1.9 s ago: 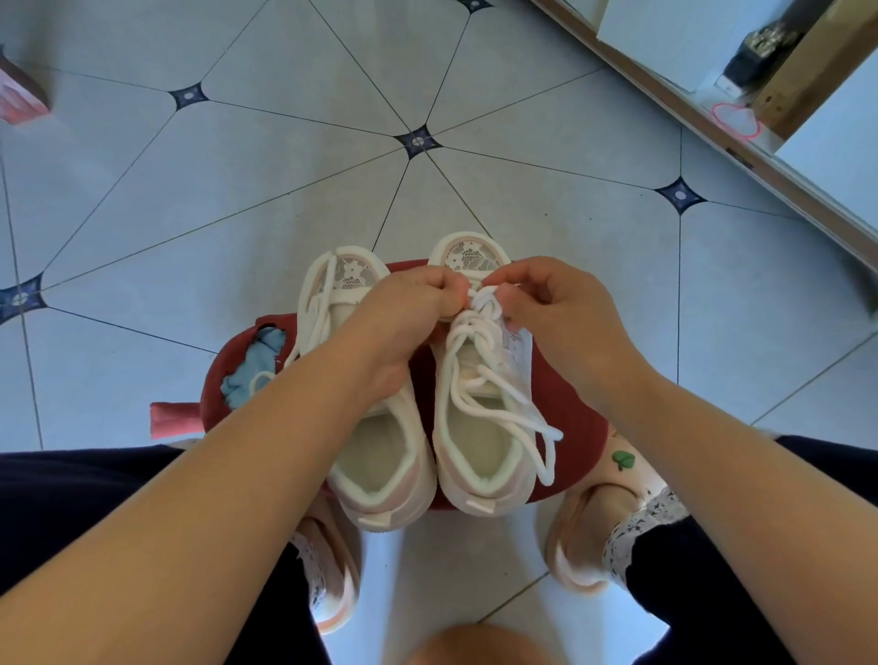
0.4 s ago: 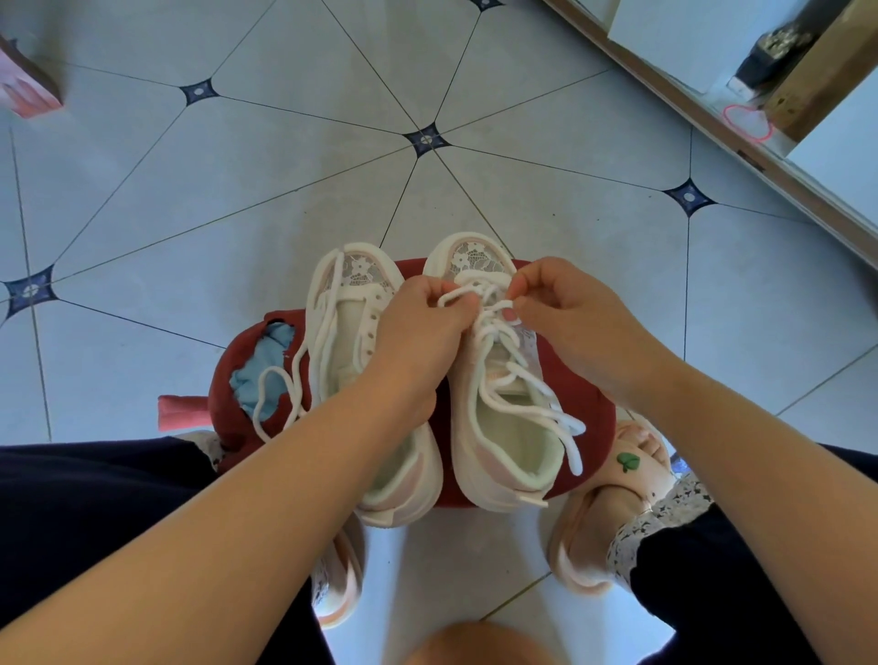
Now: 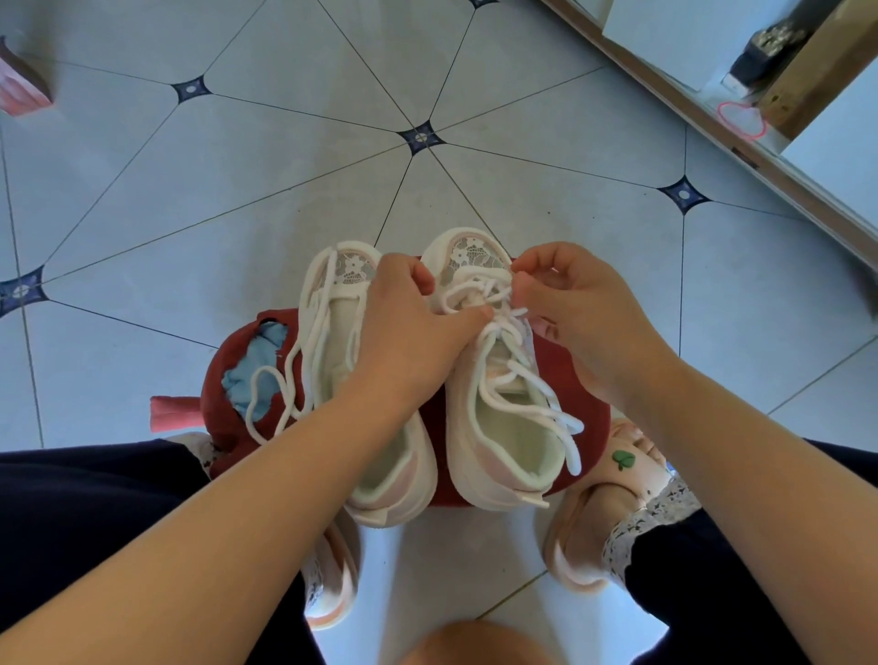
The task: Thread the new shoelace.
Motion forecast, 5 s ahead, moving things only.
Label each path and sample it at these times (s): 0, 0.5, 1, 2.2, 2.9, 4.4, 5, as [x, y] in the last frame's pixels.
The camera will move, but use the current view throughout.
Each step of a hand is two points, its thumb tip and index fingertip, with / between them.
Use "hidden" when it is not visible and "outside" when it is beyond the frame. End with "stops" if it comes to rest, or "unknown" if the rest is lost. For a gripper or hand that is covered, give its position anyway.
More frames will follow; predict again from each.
white sneaker with lace-mesh toe: [494, 370] [491, 371] [491, 379] [489, 380] [489, 378] [497, 387] [496, 388]
white shoelace: [497, 330] [493, 330] [504, 339] [496, 342] [497, 341] [493, 349] [490, 350]
left hand: [486, 300]/[438, 276] [454, 297]/[463, 298] [489, 306]/[480, 322] [466, 316]/[462, 306] [471, 312]/[475, 309] [469, 322]/[476, 317] [456, 321]/[472, 332]
right hand: [509, 280]/[510, 270] [520, 296]/[513, 275] [532, 314]/[519, 282] [529, 334]/[544, 343] [519, 312]/[516, 323] [490, 350]/[503, 340] [496, 352]/[516, 345]

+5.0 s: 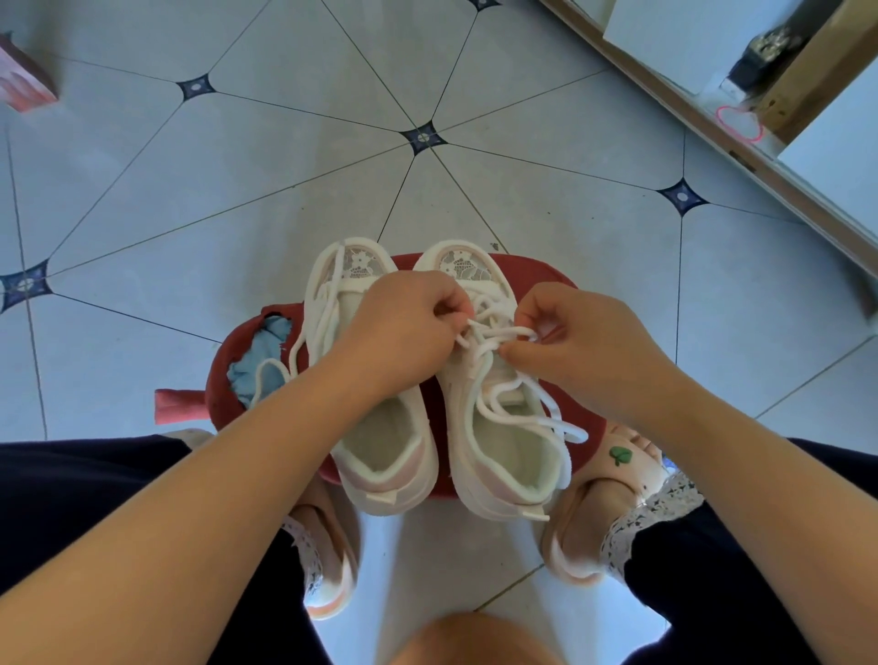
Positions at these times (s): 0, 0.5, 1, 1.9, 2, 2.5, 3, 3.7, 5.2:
white shoelace: [491, 341] [503, 346] [497, 341] [503, 329] [500, 330] [500, 326] [500, 335] stops
left hand: [459, 314]/[474, 324] [502, 337]/[486, 321] [465, 327]/[456, 321] [470, 317]/[468, 297] [483, 322]/[474, 304] [475, 299]/[480, 296] [467, 311]/[490, 311] [454, 314]/[485, 304] [483, 309]/[487, 309]
right hand: [497, 343]/[517, 337] [509, 338]/[524, 289] [521, 332]/[520, 308] [524, 334]/[518, 316] [503, 337]/[511, 323] [513, 305]/[513, 297] [508, 324]/[477, 314] [520, 312]/[500, 309] [506, 301]/[500, 305]

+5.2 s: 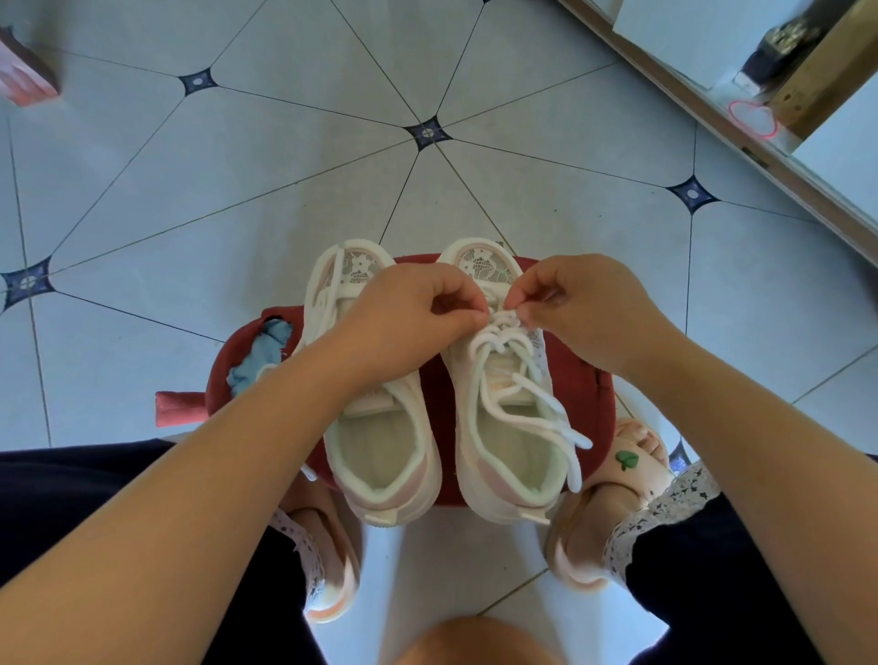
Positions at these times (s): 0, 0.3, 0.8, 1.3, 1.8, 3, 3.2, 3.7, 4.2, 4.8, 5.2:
left hand: [489, 315]/[492, 315] [497, 300]/[491, 312] [482, 296]/[496, 301] [480, 306]/[493, 306] [504, 305]/[522, 297] [457, 294]/[471, 288] [460, 303]/[466, 294] [472, 303]/[465, 315] [455, 293]/[464, 312] [446, 292]/[460, 309] [480, 300]/[461, 319]
right hand: [512, 305]/[506, 310] [518, 309]/[508, 312] [521, 301]/[517, 307] [525, 286]/[510, 278] [536, 277]/[506, 269] [516, 306]/[514, 285] [517, 302]/[504, 283] [516, 310]/[511, 276] [510, 313]/[505, 292] [515, 318]/[483, 295] [514, 304]/[496, 296]

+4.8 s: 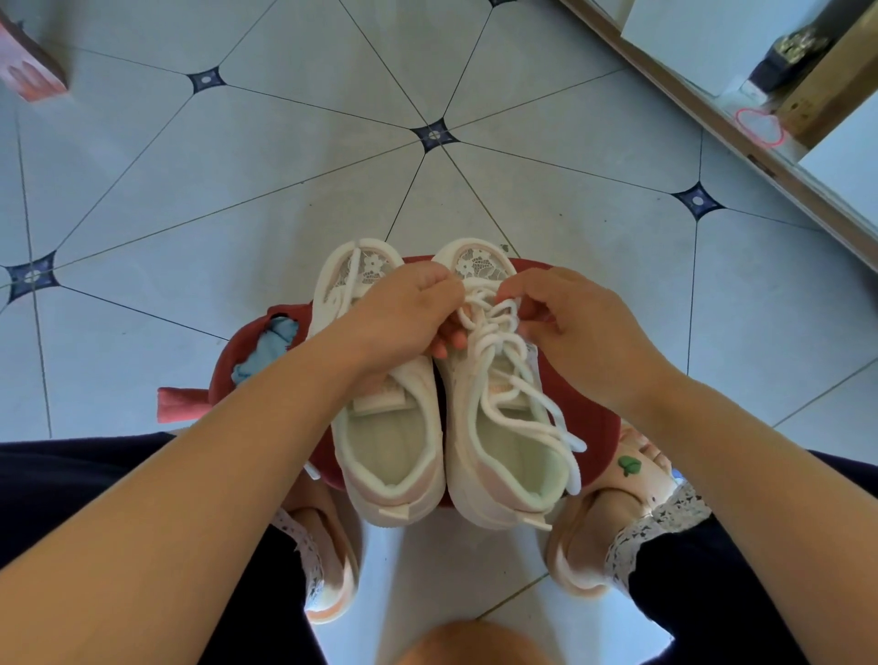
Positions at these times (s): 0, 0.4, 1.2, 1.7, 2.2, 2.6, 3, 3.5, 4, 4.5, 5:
left hand: [454, 293]/[468, 311] [488, 302]/[469, 321] [452, 281]/[470, 304] [486, 324]/[484, 319] [462, 328]/[468, 330] [466, 320]/[475, 327] [461, 318]/[470, 324] [461, 322]/[466, 327] [492, 334]/[487, 337] [434, 332]/[449, 335] [449, 319]/[466, 332]
right hand: [522, 321]/[491, 297] [522, 307]/[503, 298] [516, 325]/[497, 304] [485, 333]/[490, 337] [504, 359]/[510, 360] [485, 334]/[491, 333] [537, 342]/[541, 352] [534, 335]/[525, 340] [511, 343]/[529, 326] [547, 345]/[545, 349] [536, 338]/[535, 350]

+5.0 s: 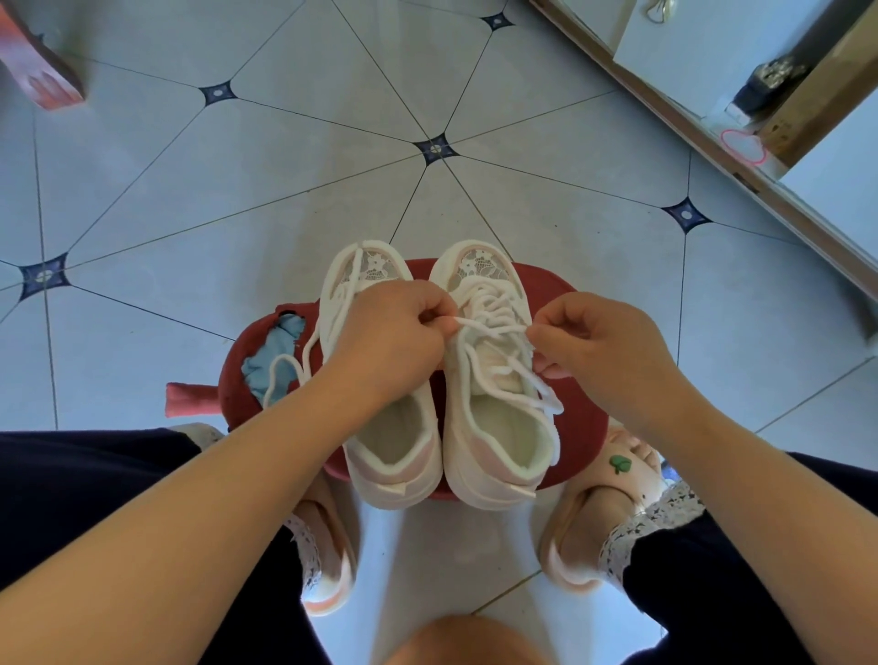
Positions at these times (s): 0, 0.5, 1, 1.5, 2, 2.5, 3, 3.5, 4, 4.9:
white sneaker with lace-mesh toe: [492, 374] [493, 375] [491, 373] [500, 354] [494, 354] [489, 353] [489, 358] stops
white shoelace: [492, 335] [495, 332] [498, 330] [503, 320] [499, 311] [486, 322] [488, 330] [495, 329] stops
left hand: [449, 312]/[465, 322] [470, 317]/[483, 313] [479, 317]/[468, 290] [470, 311]/[471, 281] [469, 290]/[500, 285] [444, 284]/[469, 298] [445, 295]/[479, 311] [445, 300]/[474, 301] [448, 290]/[479, 277] [486, 290]/[491, 305]
right hand: [529, 330]/[528, 341] [506, 325]/[510, 318] [503, 326]/[533, 329] [537, 318]/[570, 330] [533, 305]/[491, 292] [512, 310]/[464, 297] [506, 323]/[468, 313] [547, 321]/[506, 307] [524, 288]/[494, 272] [506, 297]/[503, 293]

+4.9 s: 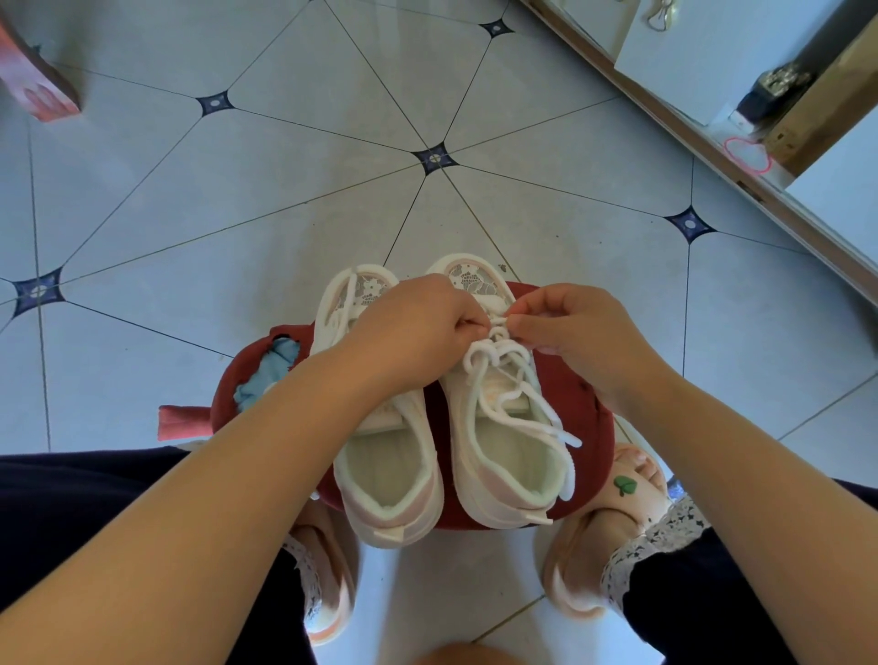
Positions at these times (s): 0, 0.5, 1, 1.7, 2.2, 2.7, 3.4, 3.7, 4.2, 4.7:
white sneaker with lace-mesh toe: [495, 389] [495, 390] [496, 396] [503, 411] [534, 433] [534, 435] [529, 420] [516, 388] [521, 397] [521, 397]
white shoelace: [497, 352] [493, 354] [499, 358] [509, 372] [514, 377] [520, 389] [545, 352] [527, 341] [536, 352] [535, 348]
left hand: [486, 319]/[492, 332] [481, 316]/[482, 321] [468, 350]/[474, 311] [475, 372]/[488, 367] [474, 374]/[494, 370] [502, 410]/[516, 409] [507, 345]/[508, 337] [485, 340]/[484, 333] [494, 308]/[494, 323] [482, 277]/[510, 298]
right hand: [507, 324]/[503, 321] [498, 322]/[494, 318] [525, 400]/[533, 377] [522, 388]/[537, 369] [511, 386]/[529, 387] [523, 376]/[509, 354] [599, 325]/[584, 328] [577, 352]/[559, 355] [571, 461]/[582, 469] [551, 461]/[587, 473]

